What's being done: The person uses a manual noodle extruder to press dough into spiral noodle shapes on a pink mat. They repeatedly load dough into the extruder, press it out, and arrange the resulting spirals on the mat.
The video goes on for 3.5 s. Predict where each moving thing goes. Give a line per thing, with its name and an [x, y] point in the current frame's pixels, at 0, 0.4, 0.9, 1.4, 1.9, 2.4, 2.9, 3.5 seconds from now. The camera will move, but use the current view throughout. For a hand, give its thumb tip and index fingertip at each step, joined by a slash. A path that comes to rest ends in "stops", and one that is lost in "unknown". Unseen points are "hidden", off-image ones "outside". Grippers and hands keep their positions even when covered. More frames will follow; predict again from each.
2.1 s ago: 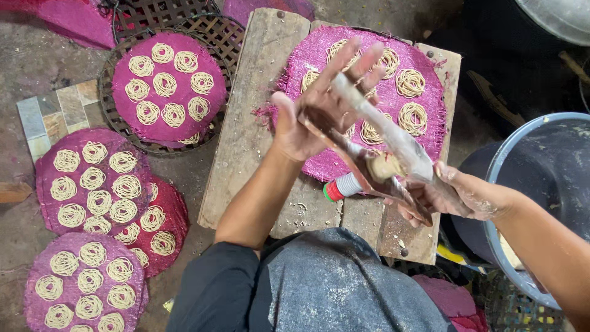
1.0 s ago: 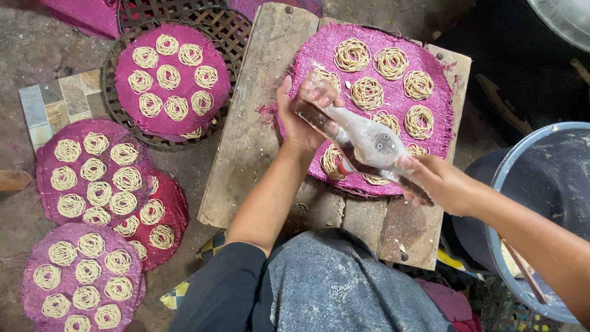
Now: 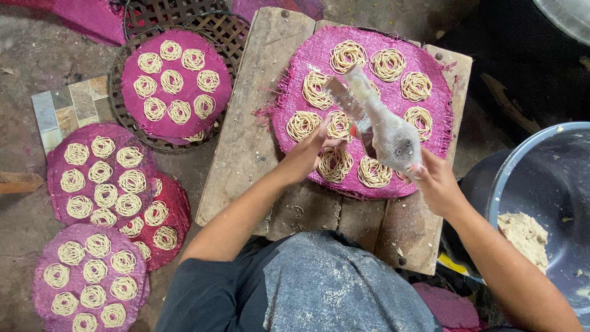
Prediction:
wooden noodle extruder: [392, 140] [439, 218] [408, 257] [389, 229] stops
pink mat full of noodle spirals: [363, 111] [363, 111] [363, 111] [363, 111] [350, 109] [361, 100] [362, 101] [305, 87]
round woven bamboo tray: [363, 113] [363, 113] [363, 113] [363, 113] [363, 113] [344, 113] [346, 121] [290, 120]
left hand: [325, 129]/[328, 108] [277, 143]/[277, 123] [276, 132]/[271, 119] [272, 129]/[270, 114] [264, 109]/[263, 96] [263, 111]/[255, 92] [281, 89]/[273, 80] [203, 107]/[201, 95]
right hand: [418, 167]/[402, 150] [467, 246]/[445, 219] [437, 255]/[450, 238] [432, 96]/[445, 82] [417, 83]/[434, 78] [438, 55]/[450, 54] [438, 46]/[451, 39] [380, 27]/[380, 21]

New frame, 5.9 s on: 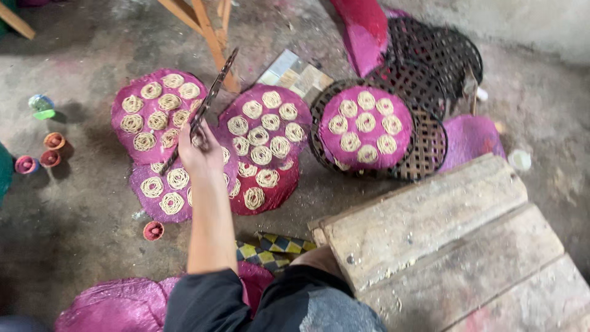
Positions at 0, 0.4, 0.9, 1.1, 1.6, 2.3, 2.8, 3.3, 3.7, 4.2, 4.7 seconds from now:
round woven bamboo tray: [200, 111] [473, 211] outside [468, 317] outside outside outside stops
left hand: [191, 124]/[194, 121] [368, 286]/[362, 228] [413, 307]/[426, 269] [369, 281]/[388, 257] outside outside outside/[471, 320] outside outside [579, 307]/outside [527, 237]/[556, 276]
right hand: outside/[574, 315] outside outside outside outside outside outside outside outside outside outside

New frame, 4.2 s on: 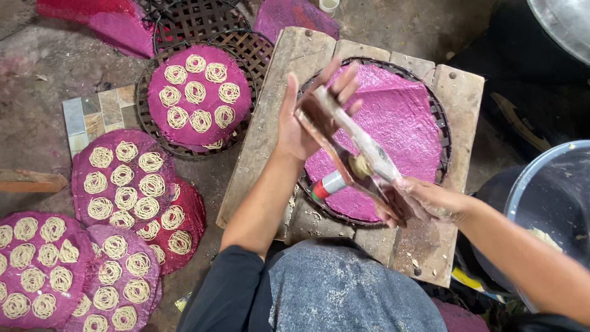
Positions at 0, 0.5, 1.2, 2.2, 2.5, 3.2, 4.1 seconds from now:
wooden noodle extruder: [360, 164] [330, 127] [344, 115] [400, 108] [422, 134] [433, 139] [341, 61]
left hand: [298, 77]/[342, 71] [245, 65]/[273, 71] [253, 57]/[279, 69] [314, 165]/[317, 155] [323, 171]/[319, 165] [320, 142]/[327, 135] [278, 10]/[282, 32]
right hand: [400, 182]/[386, 199] [362, 142]/[362, 152] [369, 126]/[379, 130] [423, 139]/[394, 139] [442, 170]/[404, 159] [451, 175]/[414, 164] [365, 73]/[367, 83]

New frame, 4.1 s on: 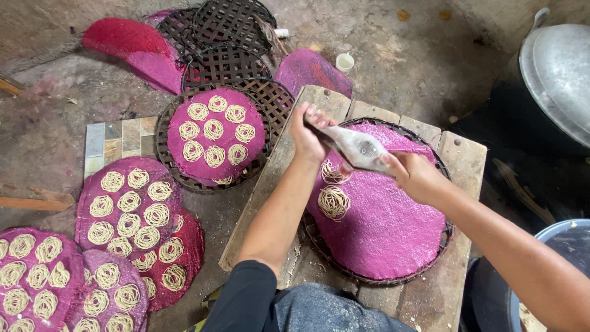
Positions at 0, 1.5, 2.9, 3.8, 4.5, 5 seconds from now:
wooden noodle extruder: [358, 149] [397, 150] [345, 229] [369, 205] [354, 226] [351, 218]
left hand: [299, 92]/[301, 111] [327, 176]/[338, 151] [338, 253]/[349, 252] [370, 232]/[369, 232] [364, 236]/[363, 199] [360, 232]/[360, 201]
right hand: [379, 155]/[379, 160] [418, 168]/[394, 173] [485, 313]/[497, 298] [442, 208]/[443, 202] [396, 204]/[402, 190] [376, 223]/[376, 211]

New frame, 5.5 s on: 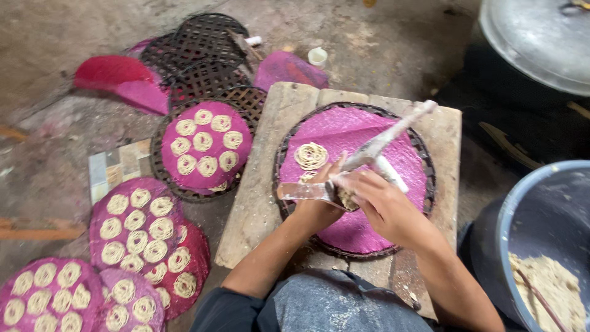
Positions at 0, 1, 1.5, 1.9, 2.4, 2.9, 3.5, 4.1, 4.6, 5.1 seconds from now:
wooden noodle extruder: [343, 183] [352, 175] [352, 203] [349, 216] [419, 218] [453, 240] [456, 245] [447, 243] [439, 239] [438, 247]
wooden dough stick: [541, 301] [541, 301] [541, 301] [541, 301] [518, 320] [524, 292] outside [368, 294] stops
lump of pale dough: [549, 293] [549, 293] [549, 293] [549, 293] [549, 293] [549, 293] [549, 293] [549, 293] outside [547, 328]
left hand: [352, 199]/[345, 161] [355, 190]/[349, 167] [355, 205]/[345, 164] [358, 227]/[356, 198] [420, 243]/[424, 237] [462, 261]/[467, 258] [453, 268]/[458, 264] [451, 266]/[457, 263] [437, 261]/[446, 253] [440, 268]/[447, 260]
right hand: [356, 199]/[344, 181] [379, 191]/[368, 182] [383, 225]/[364, 203] [362, 261]/[350, 230] outside/[526, 331] outside outside outside/[568, 327] [554, 302]/[556, 301] [570, 316]/[560, 302]

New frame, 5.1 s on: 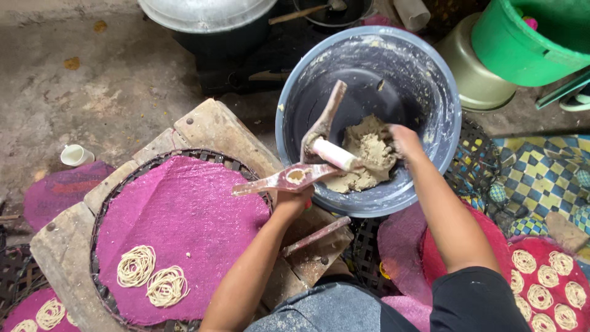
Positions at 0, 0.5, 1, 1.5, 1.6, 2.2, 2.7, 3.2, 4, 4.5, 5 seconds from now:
wooden noodle extruder: [300, 171] [290, 161] [294, 168] [294, 167] [293, 167] [284, 164] [217, 226] [173, 298] [284, 164] [285, 159] [279, 154]
wooden dough stick: [315, 236] [315, 236] [315, 236] [315, 236] [315, 236] [315, 236] [315, 236] [315, 236] [361, 144] [340, 167] [373, 172]
lump of pale dough: [364, 157] [342, 151] [353, 167] [343, 169] [344, 169] [356, 157] [341, 161] stops
left hand: [315, 181]/[312, 171] [307, 171]/[303, 161] [308, 179]/[306, 169] [309, 178]/[306, 166] [310, 178]/[307, 167] [301, 178]/[294, 163] [240, 238]/[235, 231] [205, 295]/[202, 288] [298, 168]/[283, 151] [302, 161]/[290, 153] [291, 156]/[271, 133]
right hand: [387, 123]/[379, 120] [347, 133]/[344, 126] [379, 132]/[372, 137] [347, 148]/[340, 144] [344, 148]/[337, 145] [316, 169]/[318, 166] [331, 143]/[329, 139] [333, 149]/[331, 133] [369, 153]/[362, 150] [339, 165]/[338, 167] [388, 179]/[374, 177]

